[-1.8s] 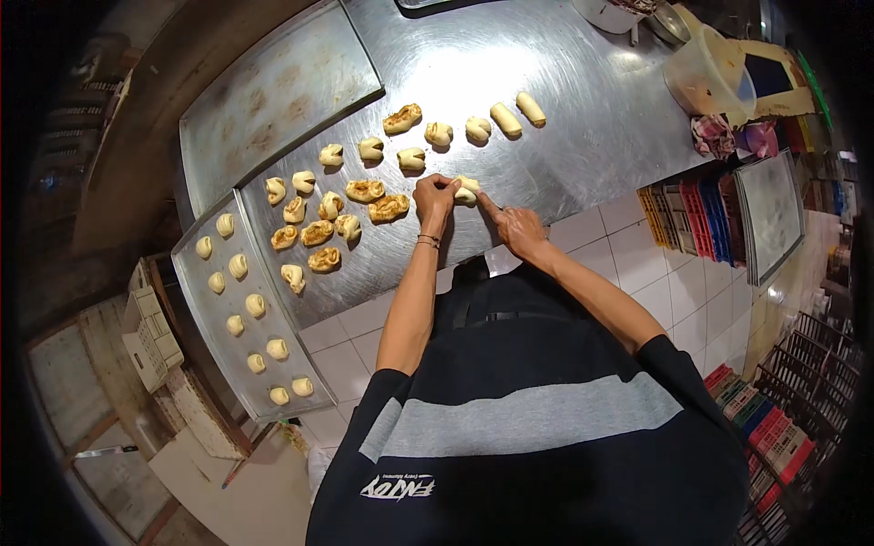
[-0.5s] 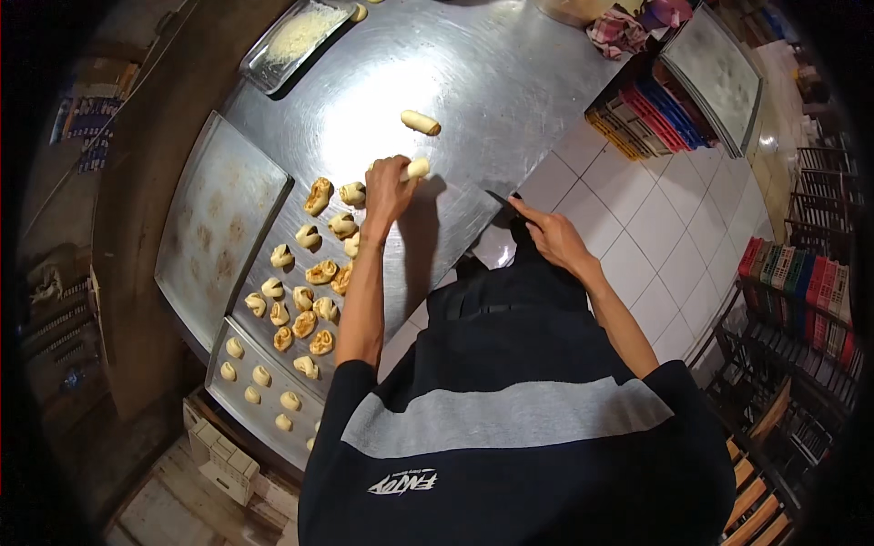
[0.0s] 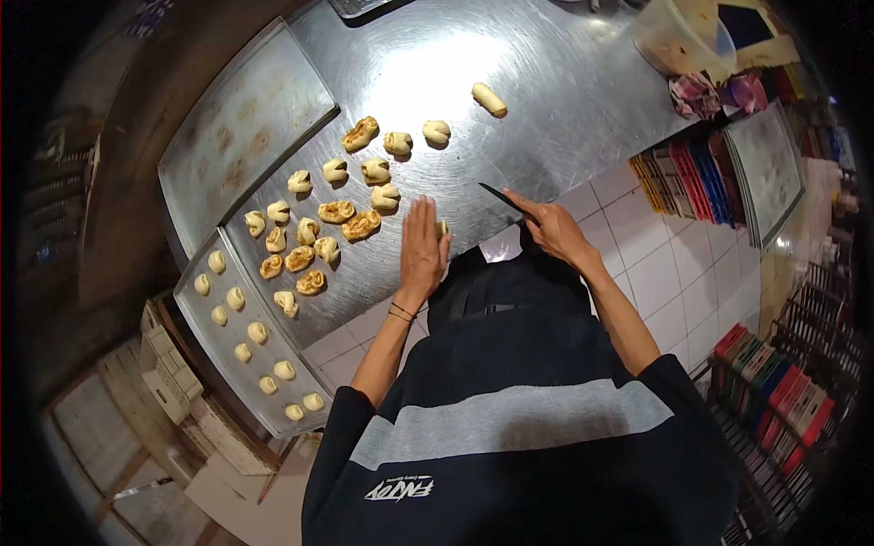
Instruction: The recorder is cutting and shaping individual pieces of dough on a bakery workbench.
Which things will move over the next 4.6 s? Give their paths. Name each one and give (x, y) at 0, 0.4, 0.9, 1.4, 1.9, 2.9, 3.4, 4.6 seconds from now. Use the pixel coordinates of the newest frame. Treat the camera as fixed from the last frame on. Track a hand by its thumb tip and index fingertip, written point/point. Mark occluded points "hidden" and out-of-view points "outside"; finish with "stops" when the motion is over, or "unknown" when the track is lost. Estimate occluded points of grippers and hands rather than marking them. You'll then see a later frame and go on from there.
dark-bladed knife: (498, 195) (490, 215) (505, 211) (503, 213) (477, 208) (558, 202) (579, 184) (624, 157)
filled dough roll: (441, 229) (431, 232) (433, 207) (449, 199) (457, 203) (425, 165) (421, 173) (421, 173)
left hand: (452, 242)/(435, 204) (426, 233)/(415, 205) (430, 207)/(424, 199) (456, 197)/(447, 194) (455, 190)/(447, 192) (412, 151)/(409, 152) (490, 99)/(507, 88) (516, 142)/(489, 121)
right hand: (530, 218)/(506, 191) (522, 235)/(499, 209) (538, 239)/(515, 209) (535, 239)/(511, 207) (506, 235)/(481, 202) (577, 236)/(563, 204) (597, 217)/(589, 186) (651, 184)/(633, 155)

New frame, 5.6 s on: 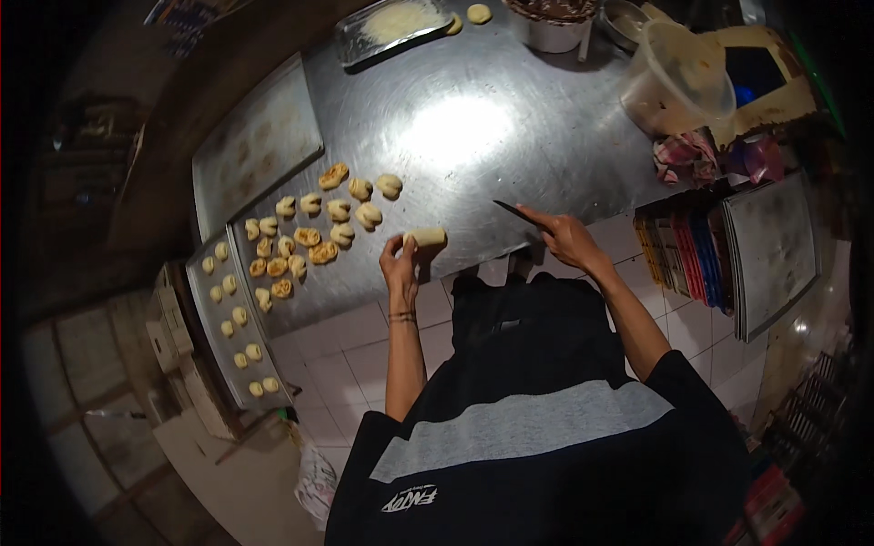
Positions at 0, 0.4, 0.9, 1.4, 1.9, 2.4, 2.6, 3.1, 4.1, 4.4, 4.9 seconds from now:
dark-bladed knife: (513, 210) (476, 219) (449, 235) (447, 232) (449, 228) (539, 220) (606, 158) (620, 149) hidden hidden hidden
filled dough roll: (426, 238) (438, 236) (441, 225) (443, 227) (443, 224) (427, 227) (445, 225) (440, 249) (289, 352) (263, 327) (248, 315)
left hand: (409, 236)/(407, 235) (443, 248)/(434, 235) (428, 220)/(425, 222) (431, 222)/(425, 226) (433, 220)/(426, 223) (416, 223)/(405, 216) (444, 223)/(422, 203) (442, 249)/(439, 240) (269, 374)/(265, 363) (239, 345)/(238, 337) (224, 329)/(227, 323)
right hand: (547, 235)/(519, 205) (518, 236)/(484, 210) (479, 253)/(454, 228) (476, 249)/(453, 226) (474, 244)/(453, 221) (568, 235)/(539, 216) (623, 182)/(614, 150) (483, 261)/(469, 244) (275, 370)/(276, 358) (250, 341)/(250, 330) (237, 325)/(235, 315)

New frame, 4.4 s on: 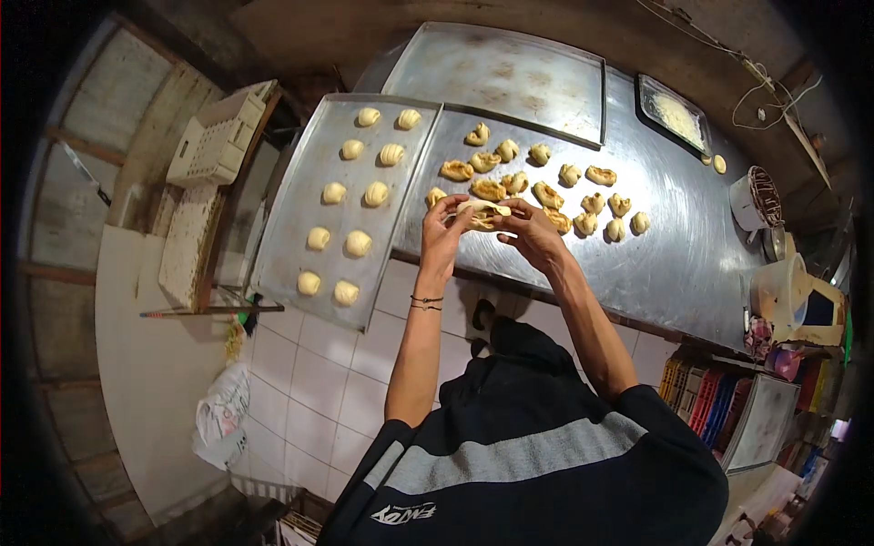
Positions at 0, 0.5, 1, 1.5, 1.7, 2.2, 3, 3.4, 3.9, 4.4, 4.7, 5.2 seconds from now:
filled dough roll: (482, 214) (447, 181) (468, 147) (491, 164) (484, 169) (488, 167) (469, 165) (444, 193) (428, 198) (415, 222) (349, 218) (281, 269)
left hand: (473, 209)/(468, 198) (431, 171)/(437, 169) (473, 137)/(468, 137) (497, 156)/(493, 143) (493, 157)/(488, 147) (498, 156)/(491, 150) (453, 158)/(454, 158) (419, 178)/(423, 176) (406, 195)/(410, 187) (397, 220)/(403, 214) (332, 218)/(333, 212) (266, 274)/(264, 269)
right hand: (498, 217)/(497, 206) (459, 184)/(458, 172) (474, 154)/(475, 148) (482, 163)/(480, 161) (474, 173)/(476, 170) (482, 165)/(482, 165) (467, 164)/(473, 153) (459, 185)/(448, 173) (435, 194)/(433, 188) (415, 221)/(413, 216) (349, 219)/(352, 215) (279, 263)/(280, 256)

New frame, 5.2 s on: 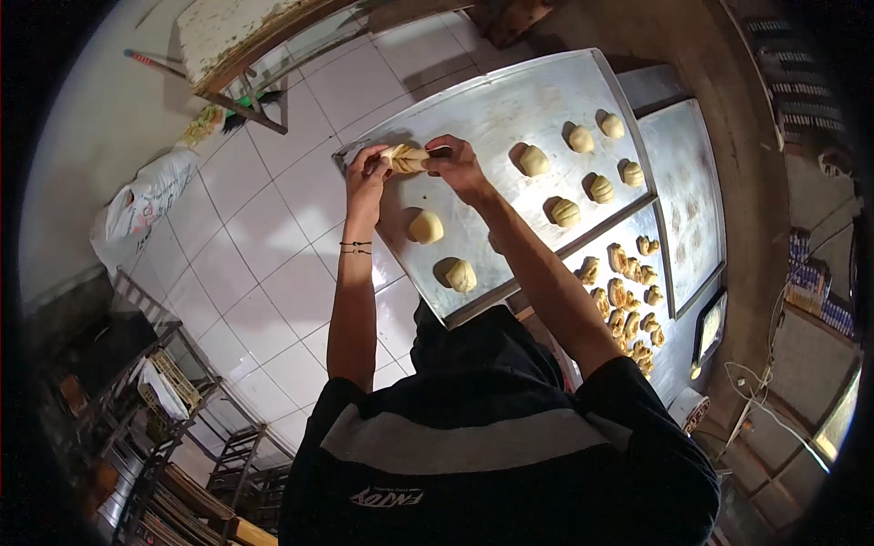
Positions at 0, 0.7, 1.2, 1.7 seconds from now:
filled dough roll: (404, 160) (401, 161) (428, 155) (428, 155)
twisted filled dough piece: (589, 270) (589, 270) (589, 270) (603, 252)
left hand: (387, 156)/(388, 145) (382, 160)/(389, 150) (590, 250)/(596, 238) (616, 274)/(628, 262)
right hand: (421, 161)/(423, 147) (441, 177)/(438, 159) (629, 302)/(624, 290) (651, 342)/(651, 332)

